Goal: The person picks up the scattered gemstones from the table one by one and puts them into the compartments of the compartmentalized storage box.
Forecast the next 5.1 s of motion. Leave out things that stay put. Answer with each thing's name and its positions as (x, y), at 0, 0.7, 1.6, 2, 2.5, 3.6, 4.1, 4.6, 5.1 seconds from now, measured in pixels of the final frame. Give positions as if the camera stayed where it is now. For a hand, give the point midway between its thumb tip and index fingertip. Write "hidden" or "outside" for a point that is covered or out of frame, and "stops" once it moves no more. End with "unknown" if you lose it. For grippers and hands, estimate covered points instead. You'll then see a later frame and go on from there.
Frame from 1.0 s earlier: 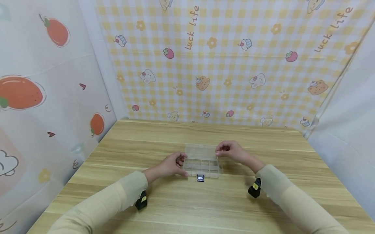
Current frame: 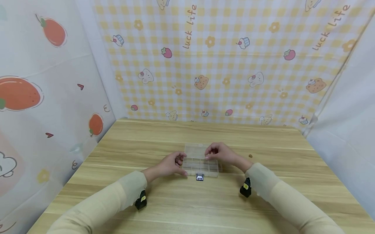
right hand: (204, 157) (201, 161) (200, 162) (201, 161) (207, 156) (236, 159) (250, 165) (262, 174) (271, 181)

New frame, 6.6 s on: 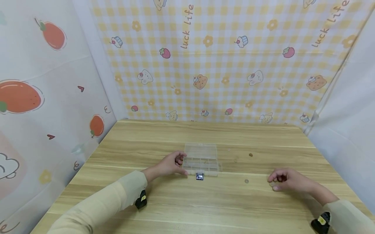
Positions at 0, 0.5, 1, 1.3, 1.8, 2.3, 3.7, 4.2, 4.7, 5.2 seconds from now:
pale translucent gemstone: (272, 184) (272, 184) (272, 184) (271, 184) (270, 180) (263, 175) (232, 158) (223, 157) (217, 157) (215, 159)
right hand: (271, 186) (271, 186) (271, 186) (271, 186) (270, 183) (261, 177) (230, 161) (221, 159) (215, 159) (213, 160)

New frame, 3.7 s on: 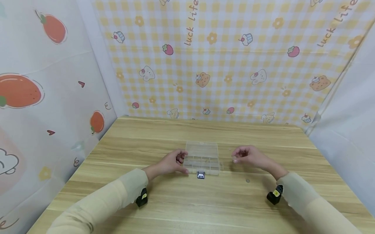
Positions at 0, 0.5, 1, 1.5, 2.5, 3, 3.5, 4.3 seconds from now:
pale translucent gemstone: (234, 158) (225, 156) (219, 157) (217, 158) (215, 158) (215, 160) stops
right hand: (232, 160) (223, 158) (217, 158) (214, 160) (213, 161) (213, 160) (216, 157) (231, 152)

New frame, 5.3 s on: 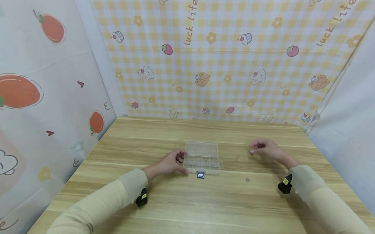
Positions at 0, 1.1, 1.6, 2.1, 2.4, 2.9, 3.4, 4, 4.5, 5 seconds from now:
amber gemstone: (252, 153) (252, 153) (252, 153) (252, 153) (252, 153) (252, 152) (252, 152) (245, 152) (237, 152) (228, 153)
right hand: (250, 150) (250, 154) (250, 154) (250, 154) (250, 154) (250, 155) (250, 154) (243, 154) (235, 154) (226, 155)

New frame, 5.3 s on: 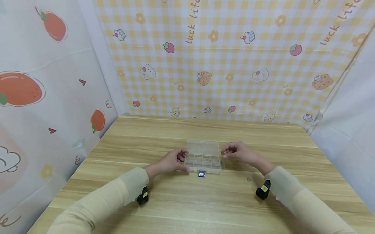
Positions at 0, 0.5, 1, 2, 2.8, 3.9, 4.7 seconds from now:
amber gemstone: (223, 153) (212, 154) (201, 155) (188, 158) (188, 161) (187, 165) (187, 165)
right hand: (221, 155) (210, 157) (198, 157) (186, 161) (186, 163) (186, 162) (204, 155)

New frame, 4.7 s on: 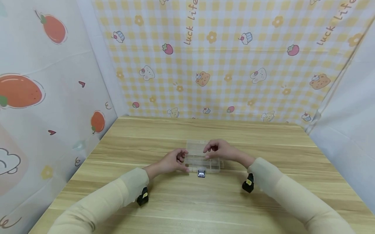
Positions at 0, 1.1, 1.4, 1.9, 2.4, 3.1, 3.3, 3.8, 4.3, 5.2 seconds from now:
gray round gemstone: hidden (248, 178) (248, 178) (248, 178) (248, 178) (248, 179) (249, 179) (248, 179) (247, 175) (237, 166)
right hand: (204, 155) (238, 157) (243, 164) (247, 174) (247, 179) (247, 181) (247, 181) (247, 181) (246, 178) (235, 168)

